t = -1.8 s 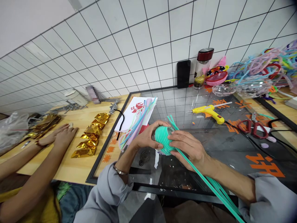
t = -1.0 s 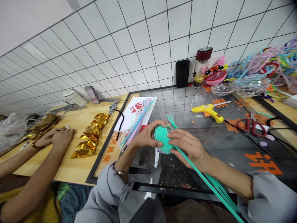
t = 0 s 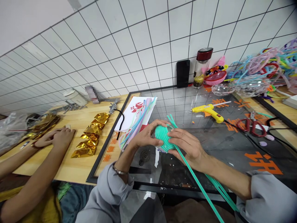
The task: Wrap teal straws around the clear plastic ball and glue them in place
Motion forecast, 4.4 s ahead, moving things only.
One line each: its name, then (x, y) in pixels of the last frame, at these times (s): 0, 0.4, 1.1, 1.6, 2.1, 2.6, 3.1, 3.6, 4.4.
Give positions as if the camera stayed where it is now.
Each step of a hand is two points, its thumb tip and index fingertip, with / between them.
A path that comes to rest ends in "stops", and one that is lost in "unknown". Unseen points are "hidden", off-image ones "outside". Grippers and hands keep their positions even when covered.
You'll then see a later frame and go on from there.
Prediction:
left hand: (163, 147)/(166, 129) (163, 146)/(167, 130) (162, 146)/(167, 132) (161, 156)/(167, 131) (166, 161)/(168, 130) (169, 155)/(168, 130) (166, 153)/(166, 128) (164, 155)/(166, 129) (167, 158)/(168, 132)
right hand: (170, 150)/(169, 144) (170, 150)/(169, 144) (170, 150)/(168, 144) (170, 150)/(169, 143) (170, 150)/(168, 143) (170, 149)/(167, 141) (175, 147)/(173, 132) (182, 138)/(175, 130) (178, 143)/(170, 137)

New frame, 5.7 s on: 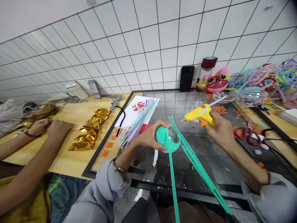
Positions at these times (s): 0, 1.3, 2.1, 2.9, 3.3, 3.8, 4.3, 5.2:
yellow hot glue gun: (201, 114) (191, 122) (190, 123) (190, 122) (189, 122) (189, 122) (192, 121) (200, 117)
right hand: (204, 122)/(205, 120) (196, 130)/(196, 128) (196, 131)/(194, 128) (196, 131)/(194, 128) (195, 131)/(192, 128) (196, 131)/(193, 128) (196, 129)/(199, 130) (201, 124)/(203, 122)

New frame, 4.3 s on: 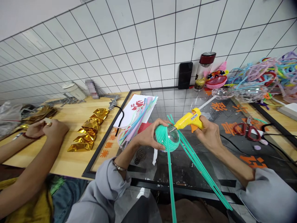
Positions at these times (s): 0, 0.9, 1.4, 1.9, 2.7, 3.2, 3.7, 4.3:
clear plastic ball wrapped in teal straws: (168, 138) (168, 137) (169, 135) (169, 131) (175, 135) (176, 138) stops
yellow hot glue gun: (191, 119) (199, 114) (199, 115) (196, 116) stops
left hand: (164, 153)/(167, 128) (165, 153)/(166, 129) (168, 150)/(166, 126) (173, 146)/(166, 123) (173, 154)/(174, 128) (175, 156)/(177, 131) (178, 157)/(179, 132) (178, 156)/(179, 132)
right hand: (195, 127)/(198, 127) (200, 122)/(202, 119) (203, 122)/(202, 118) (196, 122)/(199, 112) (175, 148)/(176, 119) (180, 144)/(175, 127) (178, 136)/(176, 128) (184, 129)/(179, 120)

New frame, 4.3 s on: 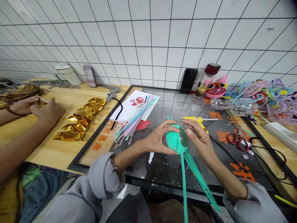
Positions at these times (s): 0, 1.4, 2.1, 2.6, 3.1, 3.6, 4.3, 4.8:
clear plastic ball wrapped in teal straws: (177, 139) (175, 130) (177, 138) (177, 141) (173, 133) (174, 129) (174, 131) (173, 132)
left hand: (176, 157)/(181, 133) (172, 146)/(166, 120) (167, 143)/(170, 124) (167, 145)/(171, 126) (163, 132)/(169, 119) (163, 123)/(166, 117) (174, 130)/(168, 120) (179, 137)/(171, 121)
right hand: (186, 131)/(182, 122) (197, 122)/(194, 113) (194, 126)/(190, 125) (190, 132)/(187, 134) (199, 124)/(198, 128) (177, 144)/(188, 117) (172, 142)/(177, 122) (182, 137)/(179, 129)

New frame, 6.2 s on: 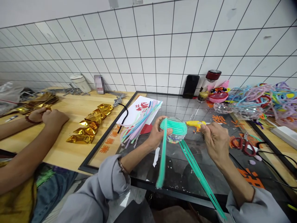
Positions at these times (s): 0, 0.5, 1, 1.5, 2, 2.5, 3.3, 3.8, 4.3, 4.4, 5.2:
clear plastic ball wrapped in teal straws: (174, 130) (173, 129) (174, 130) (175, 131) (174, 130) (173, 128) (175, 131) (178, 133) (177, 134) stops
left hand: (173, 130)/(167, 120) (169, 128)/(166, 119) (171, 132)/(167, 120) (177, 140)/(168, 122) (178, 142)/(170, 124) (177, 140)/(169, 123) (173, 138)/(166, 121) (174, 141)/(169, 123) (175, 138)/(169, 123) (175, 139)/(170, 123) (175, 141)/(170, 124)
right hand: (202, 126)/(201, 132) (198, 128)/(199, 134) (193, 135)/(191, 137) (190, 137)/(186, 137) (187, 137)/(185, 141) (186, 138)/(186, 143) (185, 136)/(192, 117) (186, 137)/(184, 122) (186, 137)/(186, 121) (186, 137)/(186, 121) (184, 140)/(184, 124)

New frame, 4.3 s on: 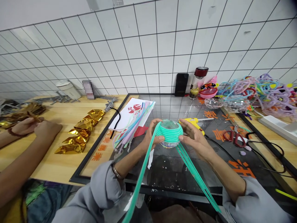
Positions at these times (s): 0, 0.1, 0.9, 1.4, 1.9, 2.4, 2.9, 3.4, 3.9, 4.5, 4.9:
clear plastic ball wrapped in teal straws: (169, 133) (169, 133) (169, 135) (170, 135) (170, 135) (169, 134) (172, 136) (173, 137) stops
left hand: (165, 138)/(161, 123) (165, 139)/(161, 123) (166, 141)/(162, 124) (166, 142)/(162, 124) (167, 142)/(162, 125) (171, 150)/(162, 125) (175, 152)/(170, 132) (175, 151)/(177, 137) (176, 153)/(178, 140) (176, 153)/(176, 131) (176, 152)/(177, 133)

